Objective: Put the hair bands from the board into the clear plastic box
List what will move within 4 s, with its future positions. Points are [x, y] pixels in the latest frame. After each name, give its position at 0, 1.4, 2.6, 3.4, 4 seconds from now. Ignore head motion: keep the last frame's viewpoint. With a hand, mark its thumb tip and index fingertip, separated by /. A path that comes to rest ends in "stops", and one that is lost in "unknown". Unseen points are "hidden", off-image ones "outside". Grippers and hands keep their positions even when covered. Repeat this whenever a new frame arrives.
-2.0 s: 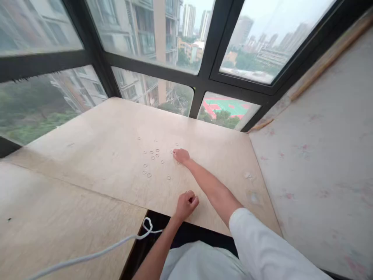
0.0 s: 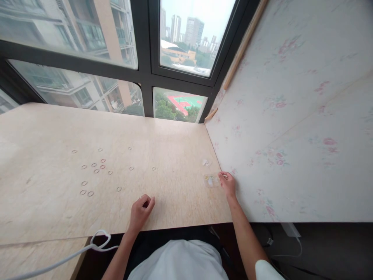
small pale hair band: [130, 149] [129, 147] [151, 155] [204, 167] [210, 172]
left hand: [153, 199]/[147, 208] [129, 153]/[128, 146] [149, 158]/[150, 157] [206, 169]/[205, 169] [209, 172]/[211, 171]
right hand: [219, 174]/[220, 174] [203, 192]/[202, 192] [202, 191]/[199, 193] stops

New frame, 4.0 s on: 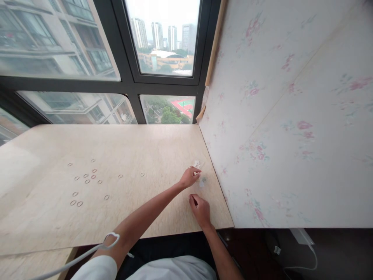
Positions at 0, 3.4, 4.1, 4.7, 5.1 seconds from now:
small olive hair band: [107, 198] [107, 198] [106, 201] [113, 197] [146, 186]
right hand: [191, 196]/[188, 199] [199, 196]/[200, 196] [195, 203]/[198, 201] stops

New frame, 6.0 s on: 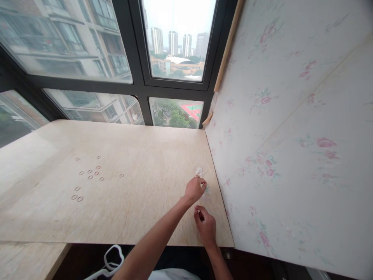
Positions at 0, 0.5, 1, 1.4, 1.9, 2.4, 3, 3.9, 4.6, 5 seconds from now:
small green hair band: [99, 157] [99, 157] [99, 157] [99, 157] [99, 157] [98, 160] [110, 165] [190, 182] hidden hidden
left hand: [205, 184]/[207, 185] [182, 183]/[185, 184] [140, 198]/[144, 198] [110, 209]/[111, 211] [106, 207]/[107, 209] [109, 206]/[112, 206] [108, 203]/[110, 205] [111, 199]/[110, 203] [139, 199]/[138, 202] [140, 199]/[138, 202]
right hand: [196, 209]/[194, 208] [196, 210]/[195, 210] [191, 215]/[194, 213] [145, 201]/[149, 202] [98, 165]/[101, 161] [99, 165]/[101, 161] [108, 163]/[112, 162] [191, 180]/[191, 183] [210, 195]/[210, 194] [196, 217]/[197, 214]

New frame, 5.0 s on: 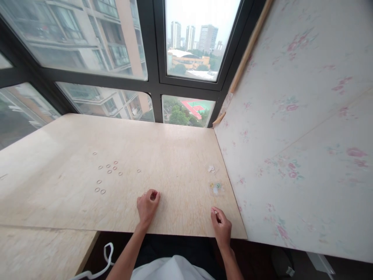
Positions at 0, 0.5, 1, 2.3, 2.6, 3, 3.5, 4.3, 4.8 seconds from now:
small dark hair band: [103, 191] [103, 191] [103, 191] [108, 198] [108, 198] [106, 197] [121, 194] [211, 187] hidden
left hand: [159, 193]/[157, 196] [156, 191]/[156, 195] [154, 195]/[156, 197] [105, 200]/[107, 202] [105, 201]/[107, 201] [103, 198]/[105, 200] [118, 196]/[118, 197] [210, 188]/[209, 189] [205, 188]/[206, 188]
right hand: [213, 211]/[212, 209] [212, 211]/[210, 213] [209, 212]/[209, 213] [209, 211]/[209, 213] [209, 211]/[209, 213] [209, 211]/[210, 212] [209, 210]/[209, 213] [210, 210]/[209, 218] [210, 211]/[209, 219]

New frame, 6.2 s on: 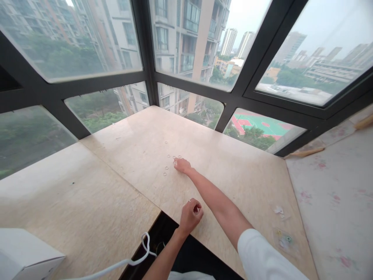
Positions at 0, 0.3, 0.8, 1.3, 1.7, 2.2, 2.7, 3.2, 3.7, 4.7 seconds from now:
small purple hair band: [174, 163] [174, 163] [177, 168] [224, 179] [281, 230] [292, 241] hidden hidden hidden hidden
small brown hair band: [174, 157] [174, 157] [174, 157] [174, 157] [174, 157] [174, 157] [174, 157] [174, 156] [175, 157] [250, 204]
left hand: [199, 209]/[199, 210] [199, 210]/[199, 209] [199, 208]/[199, 209] [200, 208]/[201, 209] [204, 215]/[204, 215] [207, 216]/[205, 216] [190, 180]/[188, 178] [175, 158]/[175, 154] [174, 160]/[176, 158] [256, 205]/[251, 204]
right hand: [173, 165]/[175, 162] [174, 165]/[175, 162] [177, 169]/[178, 169] [225, 180]/[225, 182] [285, 229]/[281, 232] [296, 241]/[290, 239] [258, 243]/[251, 240] [257, 240]/[252, 236] stops

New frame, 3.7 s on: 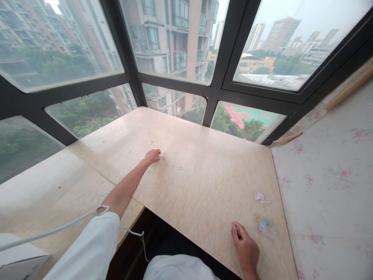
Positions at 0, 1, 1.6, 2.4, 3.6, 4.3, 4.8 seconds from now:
small brown hair band: [160, 155] [228, 193] [259, 218] hidden hidden hidden hidden
small red hair band: [163, 159] [163, 159] [163, 159] [163, 159] [170, 164] [221, 184] [268, 223]
left hand: [158, 158]/[161, 156] [230, 193]/[227, 193] [259, 217]/[260, 219] [198, 204]/[196, 206] [195, 204]/[193, 206] [196, 203]/[194, 206] [199, 203]/[196, 205]
right hand: [235, 226]/[233, 224] [237, 227]/[232, 222] [237, 228]/[232, 224] [210, 189]/[207, 189] [168, 163]/[170, 160] [221, 182]/[222, 187] [268, 220]/[266, 223]

